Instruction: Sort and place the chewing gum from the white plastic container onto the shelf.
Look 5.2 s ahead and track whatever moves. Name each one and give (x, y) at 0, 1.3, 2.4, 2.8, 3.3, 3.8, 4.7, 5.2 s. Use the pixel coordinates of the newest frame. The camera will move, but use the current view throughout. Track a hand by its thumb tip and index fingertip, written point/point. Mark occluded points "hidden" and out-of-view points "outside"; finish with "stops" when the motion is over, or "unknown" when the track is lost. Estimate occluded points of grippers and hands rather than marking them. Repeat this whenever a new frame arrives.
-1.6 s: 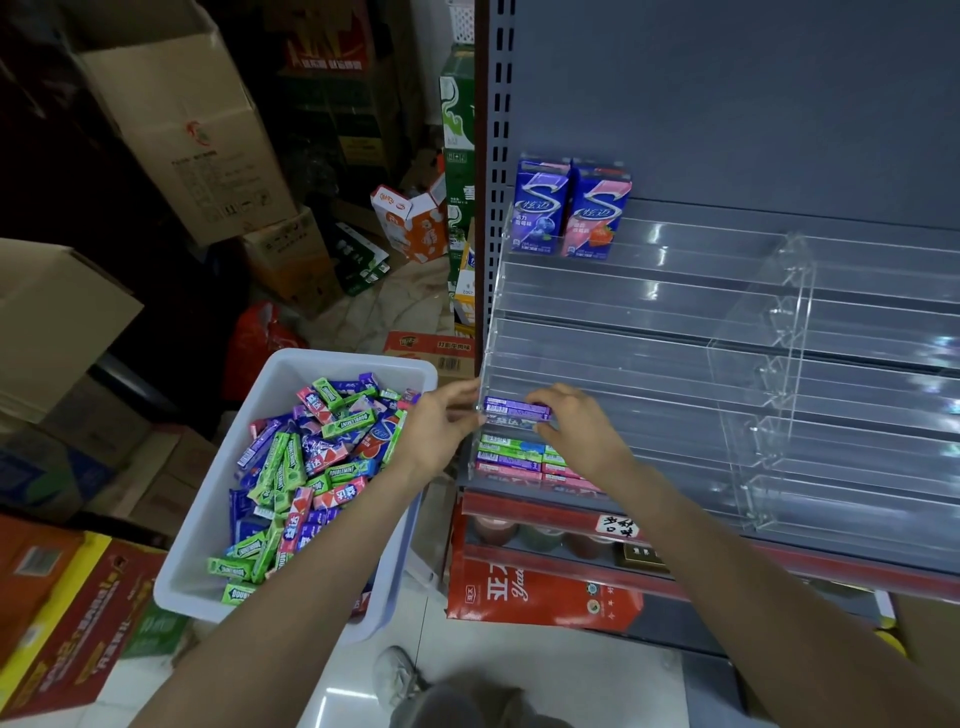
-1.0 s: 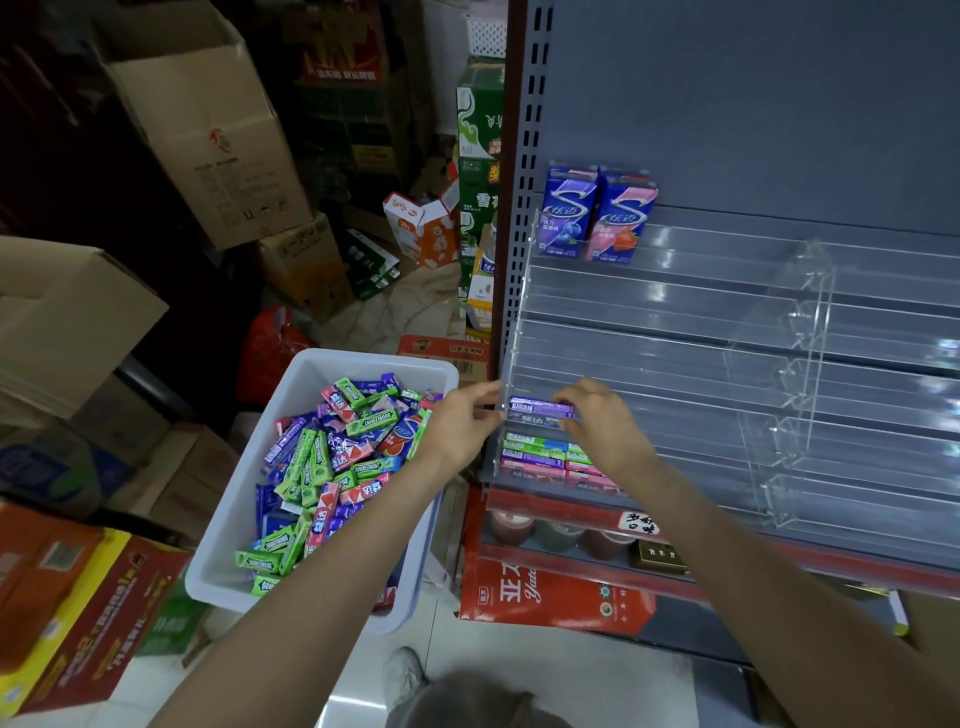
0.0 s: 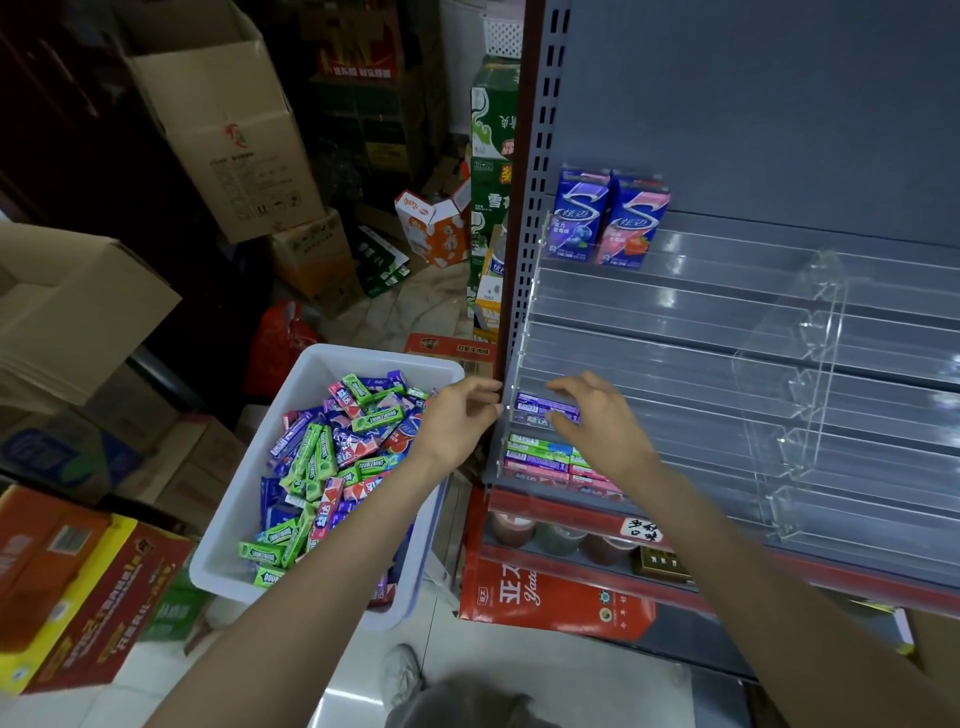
green Doublemint gum pack: hidden (378, 405) (607, 377) (572, 396) (538, 398) (546, 397) stops
pink Extra gum pack: hidden (341, 400) (518, 387) (508, 391) (486, 397) (490, 391) (601, 387) (589, 400)
left hand: (493, 404)/(495, 385) (320, 385)/(330, 380) (496, 374)/(502, 362) (486, 376)/(493, 365) (462, 383)/(468, 370) (468, 376)/(476, 363) (511, 373)/(509, 355) (522, 409)/(544, 380)
right hand: (545, 409)/(543, 381) (385, 405)/(387, 390) (616, 385)/(601, 356) (598, 401)/(581, 389) (561, 401)/(546, 387) (567, 401)/(560, 393) (630, 392)/(624, 381) (615, 410)/(607, 396)

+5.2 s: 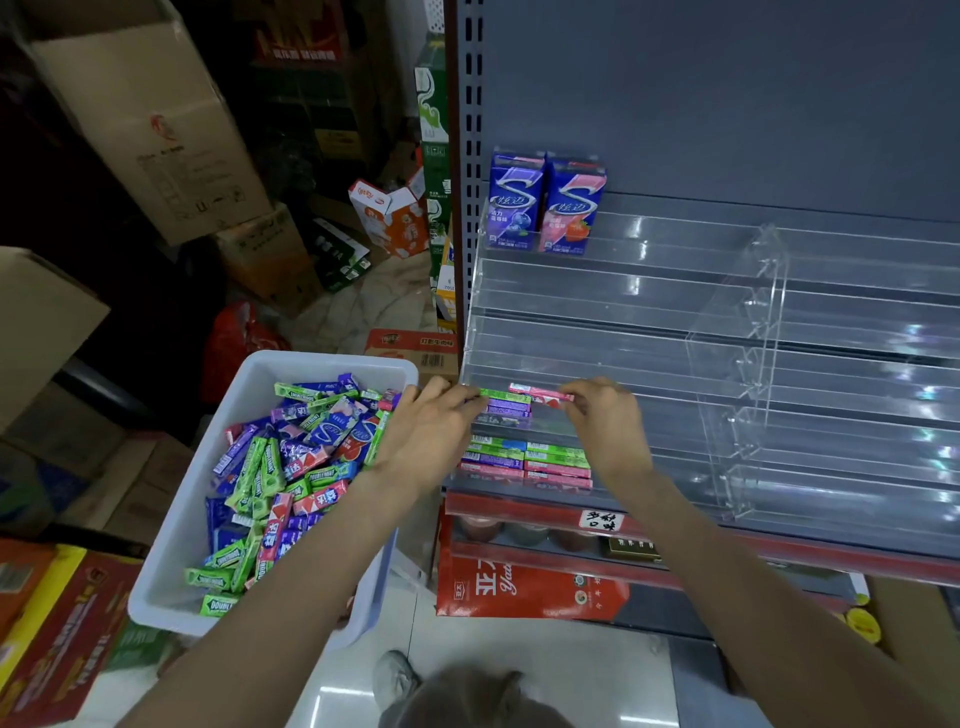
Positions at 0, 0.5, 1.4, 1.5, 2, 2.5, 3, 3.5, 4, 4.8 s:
pink Extra gum pack: (542, 393) (501, 386) stops
blue peach Stride gum box: hidden hidden hidden hidden (319, 429) (249, 386) (221, 389) (229, 379) (325, 260) (540, 165)
blue peach Stride gum box: hidden hidden hidden hidden hidden hidden hidden (291, 384) (406, 280) (686, 170)
left hand: (470, 409)/(493, 377) (459, 394)/(455, 358) (257, 402)/(268, 397) (254, 410)/(267, 403) (310, 423)/(315, 415) (244, 380)/(244, 379) (214, 380)/(215, 383) (226, 378)/(227, 373) (331, 259)/(335, 251) (556, 191)/(523, 153)
right hand: (566, 402)/(559, 388) (519, 416)/(527, 386) (335, 397)/(334, 384) (331, 405)/(339, 382) (325, 419)/(333, 405) (319, 399)/(325, 373) (326, 402)/(329, 370) (308, 369)/(309, 365) (440, 280)/(435, 263) (678, 188)/(691, 182)

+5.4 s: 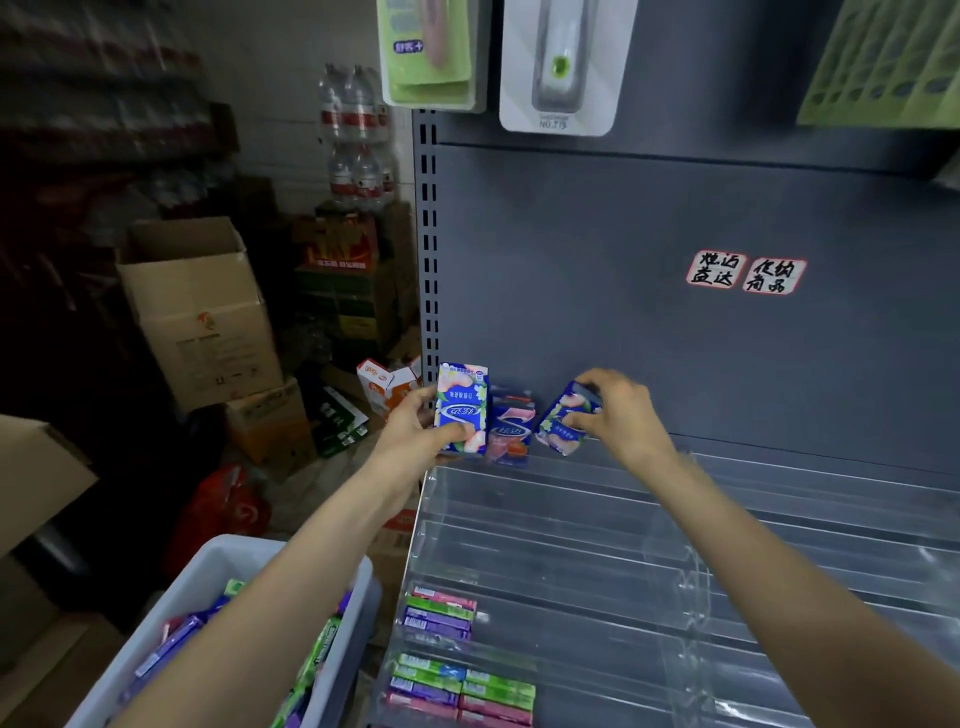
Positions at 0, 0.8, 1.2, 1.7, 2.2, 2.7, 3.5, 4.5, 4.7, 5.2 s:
blue peach Stride gum box: (462, 408) (493, 413) (565, 422) (562, 423) (550, 435) stops
blue peach Stride gum box: (569, 417) (549, 424) (548, 415) (546, 402) (546, 402) (546, 402) hidden hidden hidden hidden
blue peach Stride gum box: hidden hidden hidden hidden hidden hidden hidden hidden (291, 617) (267, 611)
blue and red watermelon gum box: hidden hidden hidden hidden hidden hidden (283, 652) (278, 596) (281, 602) (270, 584)
left hand: (473, 426)/(449, 388) (494, 437)/(483, 394) (536, 407)/(536, 371) (498, 426)/(524, 378) (499, 421)/(525, 377) (383, 448)/(391, 426) (224, 648)/(247, 619) (263, 632)/(285, 607) (262, 639)/(276, 621) (256, 604)/(263, 589)
right hand: (569, 417)/(574, 387) (563, 417)/(561, 370) (578, 428)/(581, 411) (564, 442)/(577, 433) (551, 452)/(569, 436) (418, 446)/(415, 423) (282, 639)/(292, 608) (295, 601)/(317, 586) (297, 602)/(320, 592) (307, 590)/(319, 576)

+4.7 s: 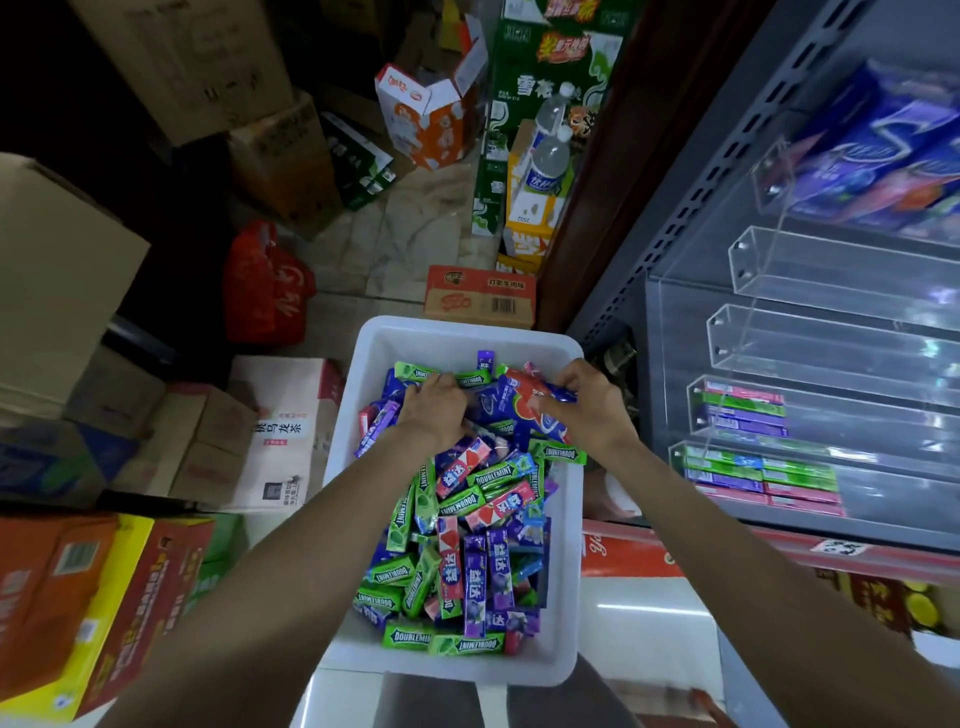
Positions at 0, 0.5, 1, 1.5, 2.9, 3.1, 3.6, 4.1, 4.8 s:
blue peach Stride gum box: (492, 402) (484, 402) (651, 239) outside outside outside outside outside outside
blue and red watermelon gum box: (537, 402) (544, 389) outside outside hidden outside outside outside hidden
left hand: (472, 425)/(471, 404) (472, 397)/(467, 379) (679, 247)/(673, 208) outside outside outside outside outside (447, 443)/(449, 432)
right hand: (531, 396)/(556, 385) (560, 388)/(558, 370) (868, 260)/(906, 212) outside outside outside outside outside (548, 419)/(536, 390)

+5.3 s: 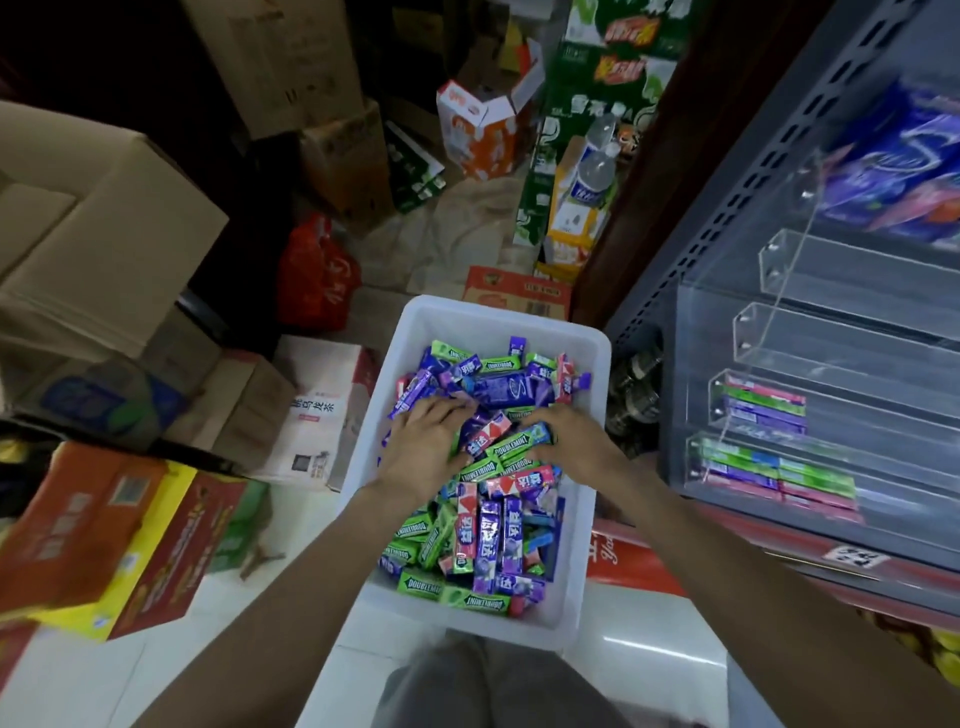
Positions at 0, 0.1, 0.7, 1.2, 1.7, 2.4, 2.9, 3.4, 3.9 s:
green and blue Doublemint gum pack: (519, 441) (518, 440) (568, 382) (743, 378) (924, 426) (849, 442) (838, 447) (849, 451) (849, 451)
purple Extra gum pack: hidden hidden (543, 395) (691, 341) (808, 414) (812, 424) (826, 426) (920, 445) (941, 428)
left hand: (472, 448)/(475, 392) (472, 448)/(478, 398) (525, 391)/(522, 377) (701, 343)/(712, 340) (805, 383)/(810, 377) (807, 393)/(814, 390) (817, 399)/(827, 394) (939, 418)/(947, 395) (830, 449)/(820, 416)
right hand: (525, 452)/(522, 424) (525, 448)/(525, 424) (579, 400)/(579, 385) (777, 399)/(786, 385) (943, 441)/outside (884, 450)/(872, 435) (865, 447)/(840, 429) (939, 451)/(951, 409) (945, 434)/outside

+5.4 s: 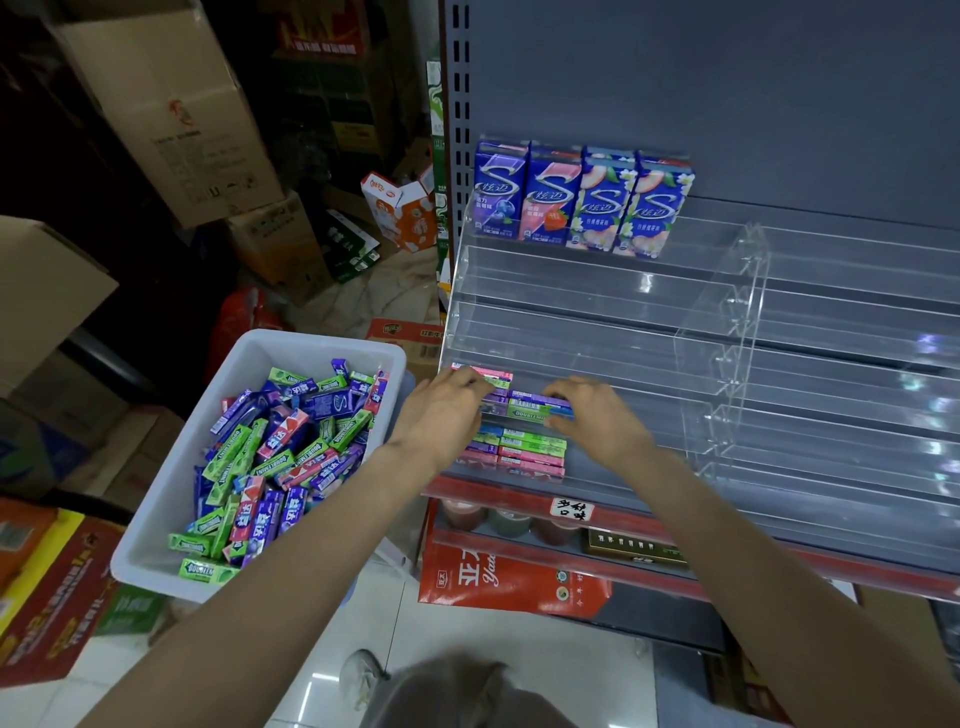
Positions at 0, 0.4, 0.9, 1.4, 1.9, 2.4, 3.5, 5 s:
purple Extra gum pack: hidden hidden hidden hidden hidden (221, 386) (478, 315) (552, 358)
pink Extra gum pack: (282, 434) (282, 434) (282, 434) (282, 434) (280, 408) (262, 389) (515, 347) (606, 368)
left hand: (474, 400)/(494, 368) (477, 393)/(489, 365) (297, 406)/(306, 391) (230, 422)/(235, 386) (214, 397)/(235, 382) (215, 379)/(224, 359) (471, 318)/(458, 302) (539, 348)/(538, 334)
right hand: (544, 416)/(542, 387) (540, 410)/(541, 378) (367, 387)/(358, 379) (285, 412)/(295, 389) (294, 394)/(300, 384) (278, 379)/(279, 368) (508, 330)/(508, 301) (569, 378)/(570, 359)

